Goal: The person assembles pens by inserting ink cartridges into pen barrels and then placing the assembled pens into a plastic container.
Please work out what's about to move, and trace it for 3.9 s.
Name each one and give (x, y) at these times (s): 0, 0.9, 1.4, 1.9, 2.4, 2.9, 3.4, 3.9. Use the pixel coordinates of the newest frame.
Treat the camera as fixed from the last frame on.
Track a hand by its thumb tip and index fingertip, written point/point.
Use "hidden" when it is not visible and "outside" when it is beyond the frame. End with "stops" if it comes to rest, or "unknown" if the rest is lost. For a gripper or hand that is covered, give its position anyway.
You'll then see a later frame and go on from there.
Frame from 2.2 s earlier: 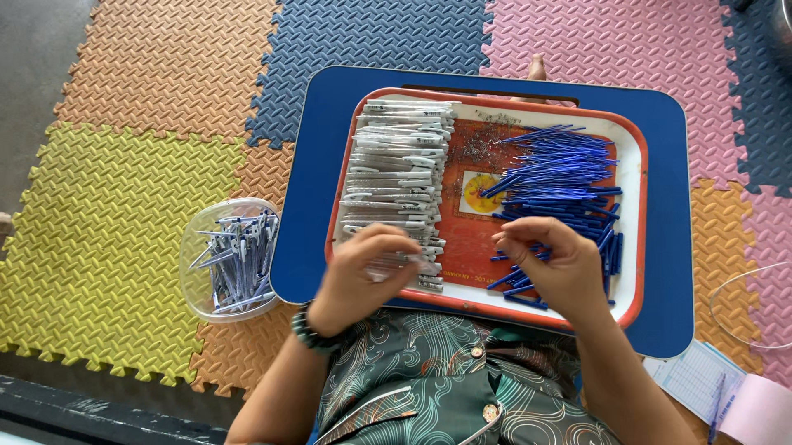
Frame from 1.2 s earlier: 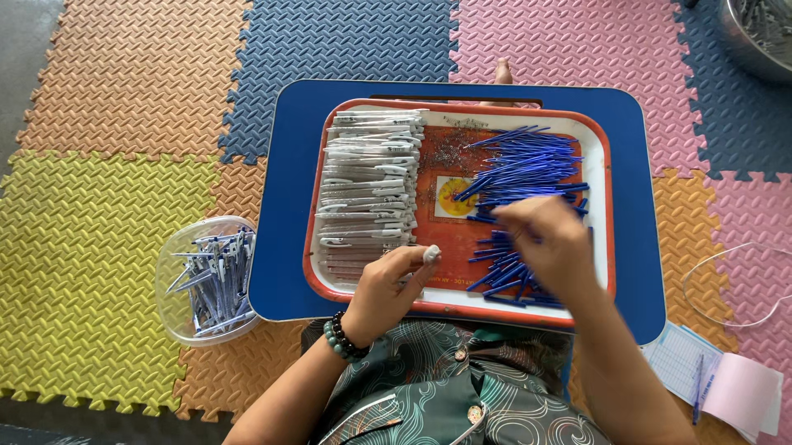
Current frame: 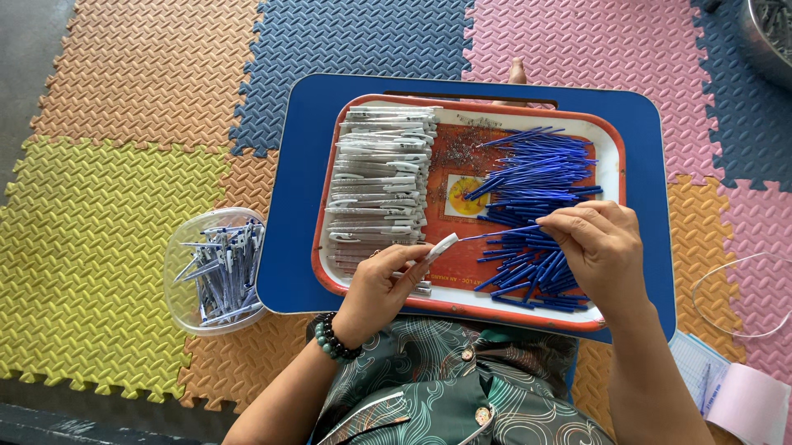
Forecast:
clear pen barrel with white clip: (429, 256) (425, 269) (414, 250) (422, 252) (425, 259) (423, 259) (418, 255) (412, 261)
short blue pen plunger: hidden hidden (488, 219) (467, 225) (466, 229) (456, 227) (448, 230) (442, 240)
left hand: (426, 268)/(434, 251) (418, 276)/(427, 261) (415, 263)/(420, 242) (417, 265)/(422, 245) (418, 271)/(426, 250) (417, 271)/(425, 250) (408, 266)/(416, 246) (400, 273)/(407, 252)
right hand: (545, 225)/(540, 223) (535, 223)/(524, 220) (498, 216)/(497, 210) (466, 227)/(463, 222) (463, 234)/(462, 213) (470, 219)/(463, 212) (456, 226)/(450, 224) (446, 239)/(438, 236)

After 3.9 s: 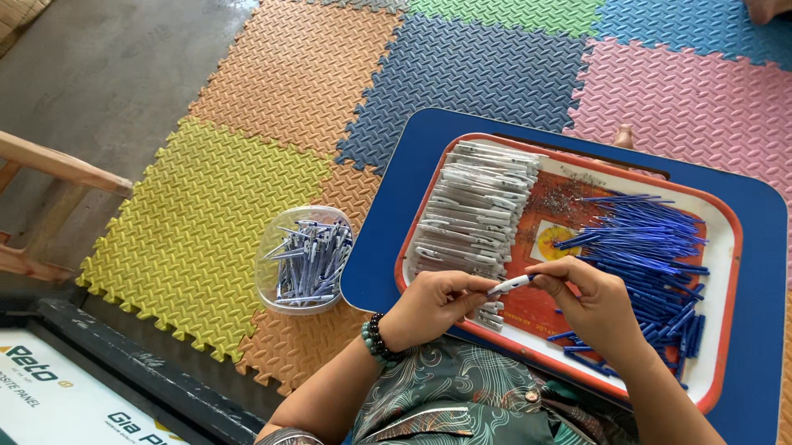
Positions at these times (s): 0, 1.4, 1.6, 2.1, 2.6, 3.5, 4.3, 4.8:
clear pen barrel with white clip: (499, 289) (349, 215) hidden hidden hidden hidden hidden hidden
left hand: (485, 297)/(496, 280) (343, 225)/(349, 215) (313, 246)/(310, 236) (448, 257)/(456, 245) (454, 262)/(459, 255) (447, 258)/(455, 251) stops
right hand: (537, 277)/(529, 272) (577, 244)/(577, 238) (544, 244)/(545, 240) (551, 271)/(544, 260) (550, 282)/(541, 265) (551, 280)/(542, 266) (549, 282)/(542, 273) (547, 289)/(547, 276)

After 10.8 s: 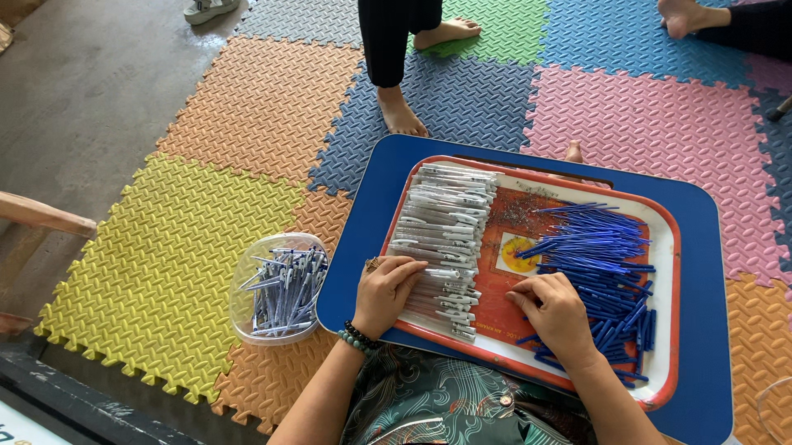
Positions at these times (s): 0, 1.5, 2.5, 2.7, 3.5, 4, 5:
clear pen barrel with white clip: (432, 272) (478, 288) (482, 287) (488, 285) (493, 295) (496, 300) (493, 303)
left hand: (417, 275)/(425, 266) (489, 307)/(487, 307) (496, 302)/(495, 309) (482, 295)/(502, 284) (484, 306)/(499, 287) (484, 309)/(501, 293) (487, 306)/(499, 300)
right hand: (509, 293)/(514, 291) (497, 312)/(501, 302) (505, 314)/(506, 306) (532, 295)/(529, 292) (523, 272)/(528, 265) (523, 288)/(526, 279) (532, 300)/(533, 285)

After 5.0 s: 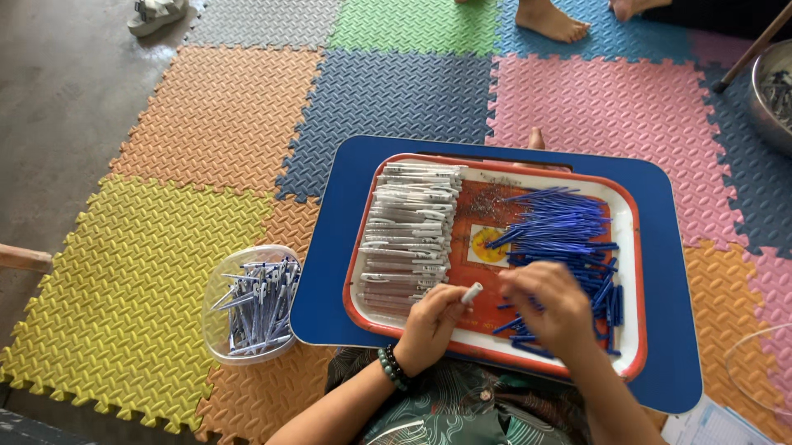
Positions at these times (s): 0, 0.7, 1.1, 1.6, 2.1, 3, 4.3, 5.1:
clear pen barrel with white clip: (467, 299) (452, 282) (460, 287) (467, 289) (474, 299) (468, 288) (473, 289) (476, 293)
thin blue ink cartridge: hidden hidden (547, 248) (551, 254) (511, 259) hidden hidden hidden
short blue pen plunger: hidden hidden hidden hidden hidden (497, 255) (488, 265) (488, 272)
left hand: (461, 303)/(472, 295) (450, 292)/(441, 257) (459, 297)/(455, 264) (464, 305)/(468, 277) (467, 308)/(474, 287) (462, 302)/(468, 274) (466, 305)/(473, 283) (469, 307)/(475, 287)
right hand: (504, 292)/(503, 277) (571, 268)/(570, 267) (578, 254)/(579, 249) (593, 241)/(584, 245) (535, 230)/(526, 221) (496, 258)/(493, 254) (490, 259)/(487, 252) (489, 268)/(483, 266)

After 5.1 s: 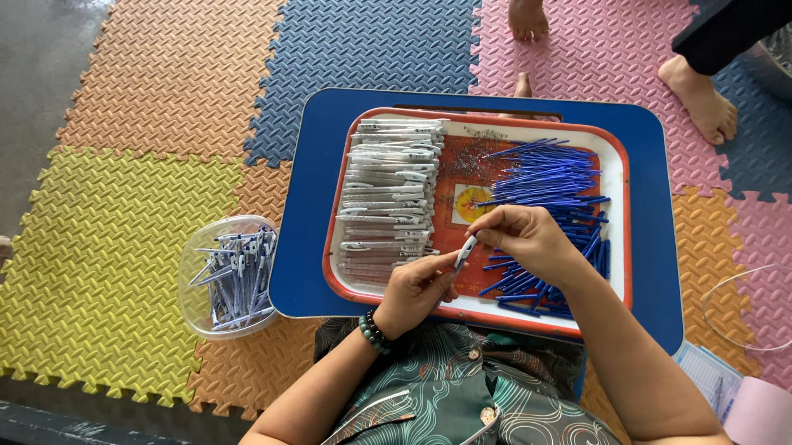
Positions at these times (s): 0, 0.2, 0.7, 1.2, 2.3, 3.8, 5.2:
clear pen barrel with white clip: (462, 257) (461, 258) (439, 263) hidden hidden hidden hidden
clear pen barrel with white clip: hidden hidden hidden hidden (403, 260) (425, 256) (426, 254)
short blue pen plunger: (474, 235) (474, 235) (441, 238) hidden hidden hidden hidden
left hand: (454, 273)/(461, 251) (455, 272)/(461, 251) (440, 271)/(445, 248) (234, 249)/(222, 231) (411, 275)/(410, 258) (423, 269)/(431, 250) (421, 267)/(430, 246)
right hand: (475, 231)/(469, 229) (476, 234)/(474, 234) (483, 216)/(484, 212) (477, 235)/(481, 231) (491, 237)/(493, 230) (560, 200)/(559, 196) (502, 194)/(505, 198)

